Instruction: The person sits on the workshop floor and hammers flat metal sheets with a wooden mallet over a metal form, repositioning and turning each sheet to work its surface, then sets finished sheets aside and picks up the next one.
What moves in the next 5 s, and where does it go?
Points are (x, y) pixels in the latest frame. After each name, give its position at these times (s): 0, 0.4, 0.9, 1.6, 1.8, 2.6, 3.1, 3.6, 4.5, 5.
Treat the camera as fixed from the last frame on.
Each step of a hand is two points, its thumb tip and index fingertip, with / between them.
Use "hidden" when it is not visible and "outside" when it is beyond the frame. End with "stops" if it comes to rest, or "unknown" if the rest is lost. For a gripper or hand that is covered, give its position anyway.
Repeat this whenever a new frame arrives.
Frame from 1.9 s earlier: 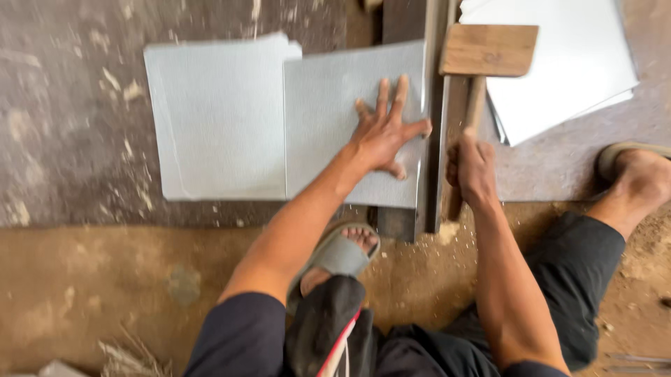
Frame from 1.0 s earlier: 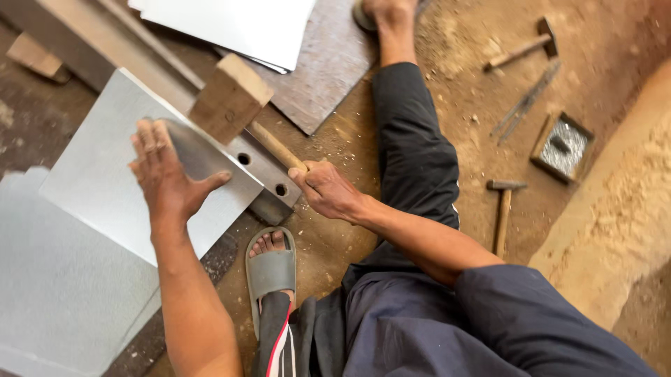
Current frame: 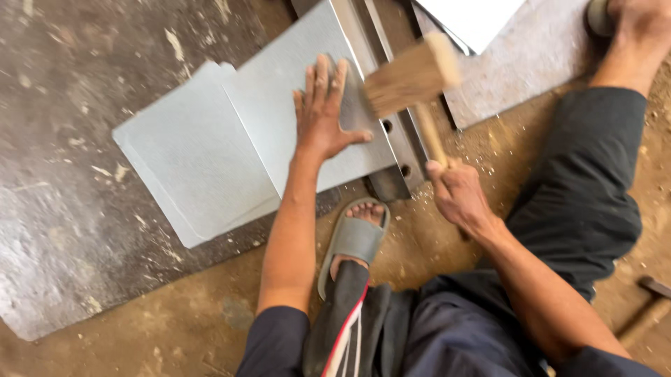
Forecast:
wooden mallet: (415, 86) (532, 3) (459, 90) (453, 99) (517, 53) outside (446, 12) (477, 117) stops
square galvanized metal sheet: (309, 105) (305, 106) (299, 112) (308, 121) (308, 124) (303, 114) (301, 115) (305, 113) (401, 31) (401, 31)
left hand: (370, 143)/(342, 62) (374, 145)/(345, 65) (386, 137)/(347, 59) (389, 132)/(358, 54) (391, 131)/(358, 52) (392, 134)/(359, 54) (386, 130)/(354, 66) (310, 184)/(280, 174) (312, 179)/(303, 165) (259, 203)/(242, 191)
right hand: (448, 160)/(445, 185) (457, 114)/(443, 139) (470, 165)/(460, 188) (481, 158)/(473, 184) (477, 138)/(466, 163) (451, 77)/(447, 110) (466, 83)/(462, 116) (401, 138)/(410, 105) (511, 51)/(522, 21) (321, 181)/(313, 162)

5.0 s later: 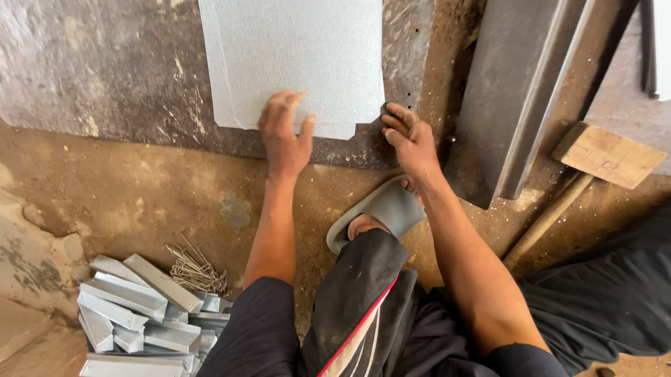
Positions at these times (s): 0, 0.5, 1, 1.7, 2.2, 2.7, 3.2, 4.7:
square galvanized metal sheet: (297, 52) (297, 52) (295, 58) (299, 54) (298, 57) (317, 66) (286, 124) (476, 37)
left hand: (312, 117)/(302, 95) (337, 130)/(327, 99) (341, 132)/(334, 101) (334, 129)/(329, 99) (335, 130)/(328, 99) (355, 159)/(353, 138) (248, 128)/(234, 116) (355, 77)/(329, 61)
right hand: (388, 131)/(390, 105) (384, 133)/(381, 112) (379, 137)/(380, 108) (368, 134)/(370, 105) (370, 122)/(372, 102) (390, 107)/(388, 109) (406, 129)/(403, 128) (521, 102)/(515, 135)

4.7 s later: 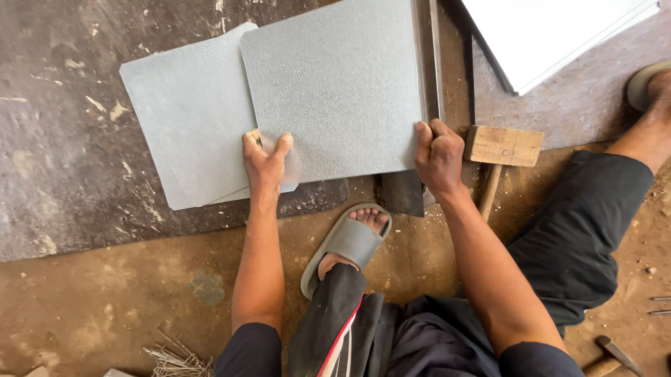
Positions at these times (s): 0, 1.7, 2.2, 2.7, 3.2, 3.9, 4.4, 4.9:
wooden mallet: (502, 153) (482, 166) (569, 161) (597, 195) (589, 158) (476, 88) (464, 23) outside
square galvanized metal sheet: (335, 92) (329, 103) (329, 94) (332, 99) (334, 103) (342, 101) (343, 108) (342, 107)
left hand: (287, 139)/(263, 132) (400, 123)/(410, 86) (398, 124)/(412, 79) unknown
right hand: (421, 124)/(428, 150) (469, 232)/(461, 253) (496, 247)/(486, 252) (494, 240)/(480, 243) (507, 227)/(483, 238) (471, 156)/(461, 181) (473, 100)/(463, 134) (463, 102)/(469, 126)

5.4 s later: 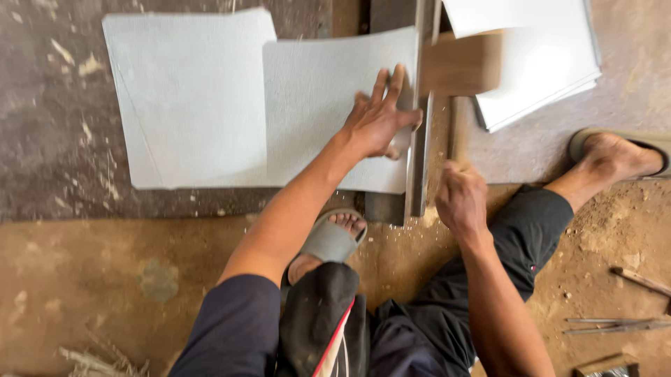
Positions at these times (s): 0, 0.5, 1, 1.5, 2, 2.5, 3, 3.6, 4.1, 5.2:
wooden mallet: (461, 71) (620, 51) (495, 48) (504, 36) (471, 119) (466, 165) (561, 137) (552, 148) (508, 177) (462, 107)
left hand: (392, 158)/(414, 121) (392, 158)/(419, 116) (392, 158)/(417, 117) (396, 157)/(415, 86) (394, 153)/(394, 76) (392, 153)/(401, 81) (392, 153)/(401, 81) (399, 155)/(399, 81) (399, 157)/(406, 82) (402, 155)/(410, 79)
right hand: (463, 161)/(458, 181) (497, 135)/(472, 154) (470, 122)/(457, 142) (476, 133)/(461, 159) (456, 206)/(447, 225) (451, 239)/(438, 258) (466, 201)/(451, 215) (473, 209)/(455, 222) (467, 239)/(445, 254) (477, 177)/(458, 195)

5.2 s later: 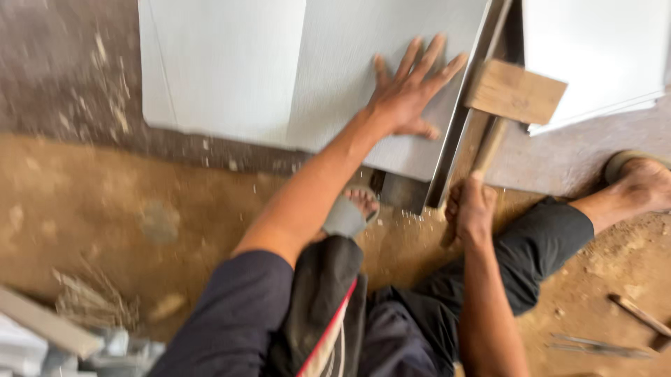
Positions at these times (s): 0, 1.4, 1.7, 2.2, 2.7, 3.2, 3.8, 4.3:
wooden mallet: (513, 102) (521, 181) (521, 181) (521, 181) (521, 181) (521, 181) (513, 177) (470, 183)
square galvanized metal sheet: (383, 79) (380, 80) (395, 73) (407, 107) (369, 69) (392, 74) (397, 72) (379, 76)
left hand: (431, 142)/(462, 59) (351, 159)/(359, 170) (365, 148)/(367, 154) (333, 92)/(323, 82) (296, 61)/(280, 41) (423, 137)/(464, 102) (435, 129)/(475, 90) (412, 137)/(454, 92)
right hand: (505, 180)/(481, 194) (467, 164)/(466, 173) (451, 120)/(451, 152) (468, 176)/(485, 170) (439, 130)/(437, 157) (447, 128)/(444, 153) (455, 201)/(459, 211) (433, 240)/(418, 258)

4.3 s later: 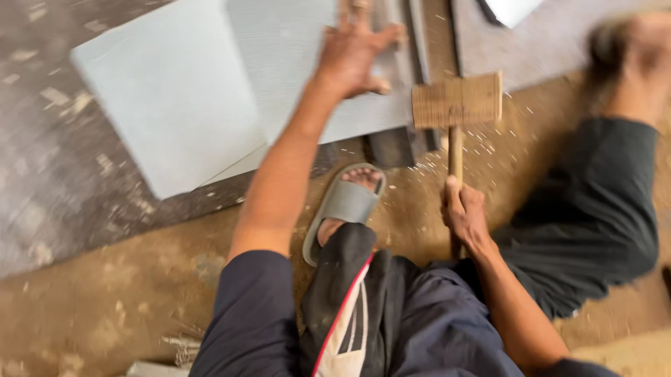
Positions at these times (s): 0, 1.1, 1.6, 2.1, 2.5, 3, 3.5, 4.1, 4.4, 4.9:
wooden mallet: (456, 110) (600, 155) (470, 103) (468, 107) (462, 110) outside outside outside outside outside
square galvanized metal sheet: (320, 58) (306, 70) (312, 56) (312, 50) (311, 45) (320, 63) stops
right hand: (455, 181)/(451, 205) (503, 213)/(482, 218) (476, 194)/(466, 207) (486, 178)/(467, 198) (467, 169)/(464, 197) (456, 42)/(449, 83) (470, 37)/(459, 73) (469, 73)/(466, 113) (483, 57)/(466, 101) (478, 31)/(466, 67)

